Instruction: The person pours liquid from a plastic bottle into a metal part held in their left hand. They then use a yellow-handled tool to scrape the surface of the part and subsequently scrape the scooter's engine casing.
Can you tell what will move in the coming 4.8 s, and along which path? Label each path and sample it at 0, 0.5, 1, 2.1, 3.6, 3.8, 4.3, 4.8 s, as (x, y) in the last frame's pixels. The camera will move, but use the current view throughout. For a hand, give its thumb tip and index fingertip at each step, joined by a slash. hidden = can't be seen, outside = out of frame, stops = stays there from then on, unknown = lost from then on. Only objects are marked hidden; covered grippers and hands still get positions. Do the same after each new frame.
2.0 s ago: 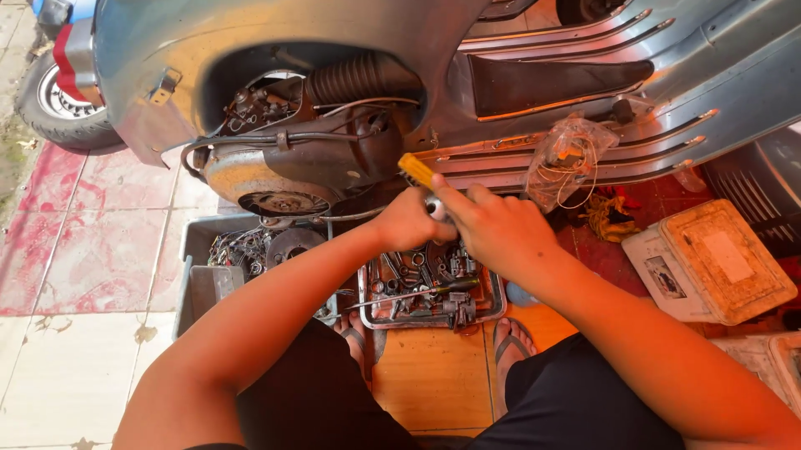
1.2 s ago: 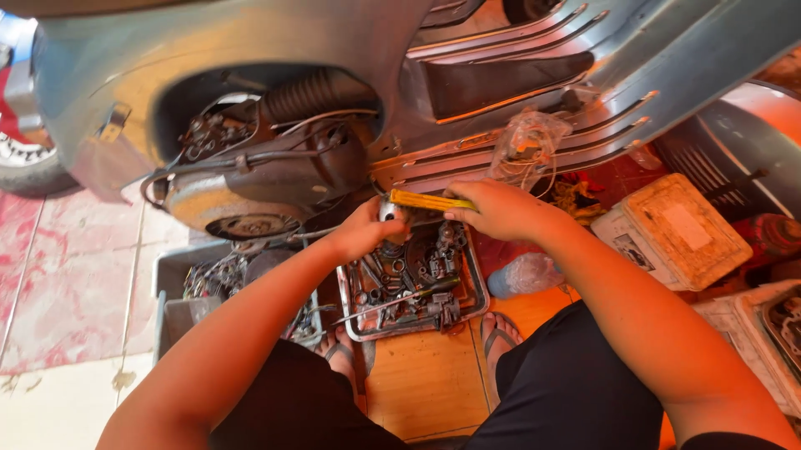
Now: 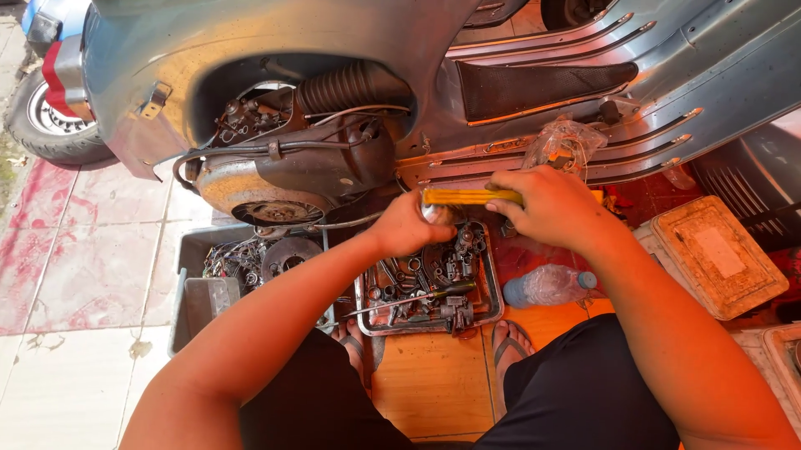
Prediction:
yellow-handled wire brush: (488, 198) (479, 198) (464, 206) (452, 193) stops
silver metal piston: (434, 212) (428, 206) (421, 203) (422, 198) (417, 196) (432, 216) (425, 206) (421, 200)
left hand: (458, 236)/(444, 218) (443, 235)/(431, 218) (443, 223)/(431, 209) (441, 222)/(418, 217) (437, 223)/(426, 216) (453, 248)/(428, 231) (447, 235)/(430, 232) (449, 228)/(426, 222)
right hand: (498, 206)/(487, 187) (488, 210)/(480, 198) (477, 212)/(458, 191) (473, 226)/(448, 185) (478, 237)/(453, 193) (477, 231)/(455, 192) (474, 239)/(450, 204) (483, 245)/(453, 197)

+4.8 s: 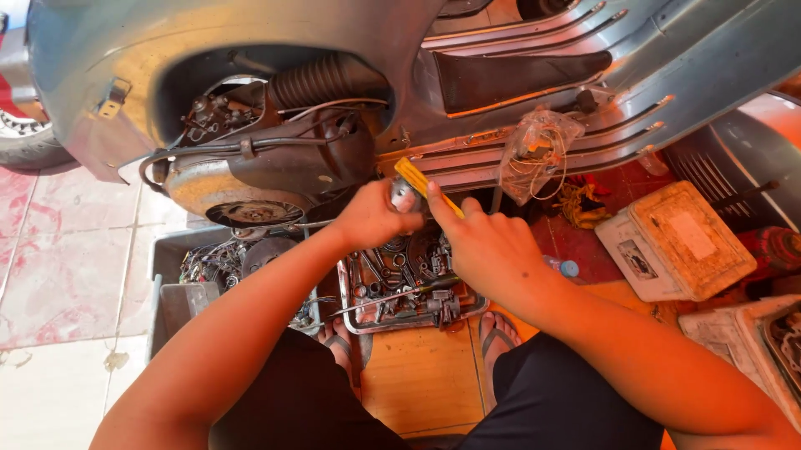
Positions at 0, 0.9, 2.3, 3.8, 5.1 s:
yellow-handled wire brush: (434, 191) (423, 193) (434, 195) (471, 193) (443, 184)
silver metal piston: (403, 195) (411, 208) (405, 202) (412, 209) (402, 192)
left hand: (433, 223)/(409, 217) (441, 234)/(416, 222) (430, 224)/(406, 220) (422, 235)/(427, 190) (428, 216)/(410, 187)
right hand: (467, 238)/(435, 191) (455, 242)/(425, 188) (458, 236)/(433, 192) (470, 208)/(476, 201) (468, 211)/(447, 191)

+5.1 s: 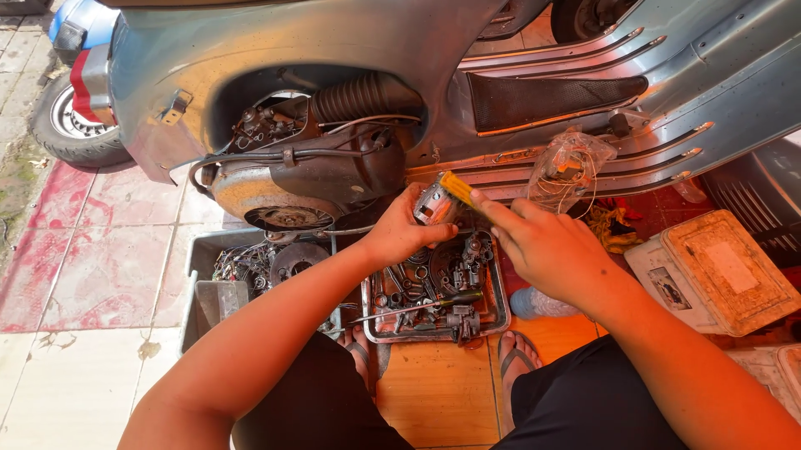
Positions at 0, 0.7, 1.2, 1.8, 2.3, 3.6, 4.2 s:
yellow-handled wire brush: (476, 200) (454, 192) (458, 195) (461, 177) (469, 199) (501, 204) (488, 197)
silver metal piston: (433, 206) (440, 212) (447, 220) (455, 222) (446, 221) (429, 217) (438, 202)
left hand: (458, 230)/(441, 202) (463, 238)/(441, 233) (464, 248)/(446, 231) (473, 250)/(453, 233) (457, 247)/(450, 227) (448, 238)/(433, 203) (460, 214)/(452, 196)
right hand: (498, 228)/(479, 207) (476, 227)/(462, 201) (483, 233)/(464, 199) (489, 227)/(467, 181) (493, 240)/(466, 195) (509, 223)/(495, 180) (494, 216)/(480, 177)

